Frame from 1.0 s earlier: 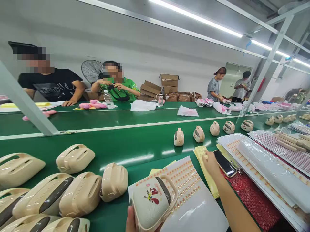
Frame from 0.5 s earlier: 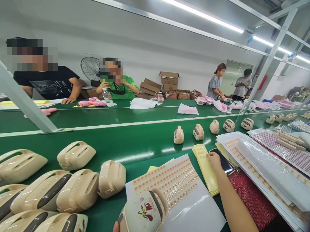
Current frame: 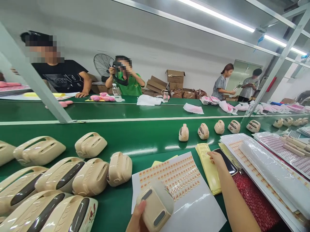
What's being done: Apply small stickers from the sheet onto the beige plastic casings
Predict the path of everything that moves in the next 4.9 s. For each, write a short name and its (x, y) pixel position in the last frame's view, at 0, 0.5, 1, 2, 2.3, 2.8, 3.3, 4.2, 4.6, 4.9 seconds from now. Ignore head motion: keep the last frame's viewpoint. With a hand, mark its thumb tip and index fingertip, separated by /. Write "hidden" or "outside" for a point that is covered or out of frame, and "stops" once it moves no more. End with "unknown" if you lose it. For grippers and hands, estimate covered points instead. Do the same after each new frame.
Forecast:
beige plastic casing with handle: (159, 193) (162, 194) (162, 194) (136, 209) (136, 203) (147, 193) (148, 194) (146, 203) (158, 208) (160, 208)
right hand: (204, 151)/(205, 155) (168, 189)/(170, 189) (169, 188)/(170, 189) (173, 162)/(170, 158) (170, 163)/(169, 166) (160, 186)/(162, 191) (163, 188)/(160, 189) (164, 162)/(166, 165) (155, 198)/(159, 200) (161, 198)/(163, 201)

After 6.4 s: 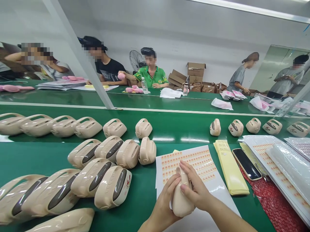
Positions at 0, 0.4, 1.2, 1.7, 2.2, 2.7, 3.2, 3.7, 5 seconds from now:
beige plastic casing with handle: (183, 195) (184, 197) (196, 126) (204, 127) stops
beige plastic casing with handle: (147, 151) (147, 151) (147, 151) (148, 152) (167, 184) (172, 183) (175, 182) (179, 181) (180, 180)
left hand: (186, 207)/(179, 180) (191, 222)/(181, 179) unknown
right hand: (181, 187)/(178, 165) (185, 174)/(184, 174) (198, 121)/(200, 120) (145, 148)/(151, 152) (190, 165)/(188, 168) (225, 154)/(224, 156) (224, 153)/(224, 155) (224, 150)/(225, 153) (220, 149)/(220, 152)

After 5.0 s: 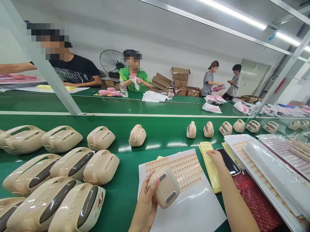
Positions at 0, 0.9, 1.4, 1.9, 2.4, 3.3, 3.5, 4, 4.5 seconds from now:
beige plastic casing with handle: (164, 187) (166, 185) (152, 191) (145, 192) (138, 193) (149, 187) (149, 187) (149, 186) (151, 186)
left hand: (157, 176)/(155, 171) (159, 174)/(155, 171) (137, 183)/(144, 175) unknown
right hand: (205, 150)/(205, 153) (170, 180)/(172, 182) (210, 144)/(209, 147) (195, 152)/(193, 147) (167, 161)/(166, 163) (161, 182)/(159, 186) (156, 186)/(160, 176) (160, 178)/(161, 183) (161, 177)/(161, 185)

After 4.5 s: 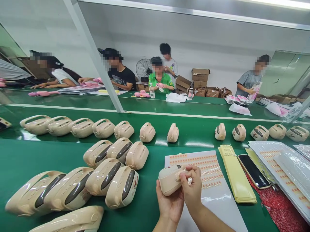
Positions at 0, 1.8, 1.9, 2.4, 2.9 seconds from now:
beige plastic casing with handle: (172, 180) hidden (180, 192) (185, 198) (185, 198)
right hand: (183, 174)/(182, 181) (184, 158)/(184, 162) (181, 168)/(183, 173) (186, 185)/(190, 189) (188, 187)/(192, 192)

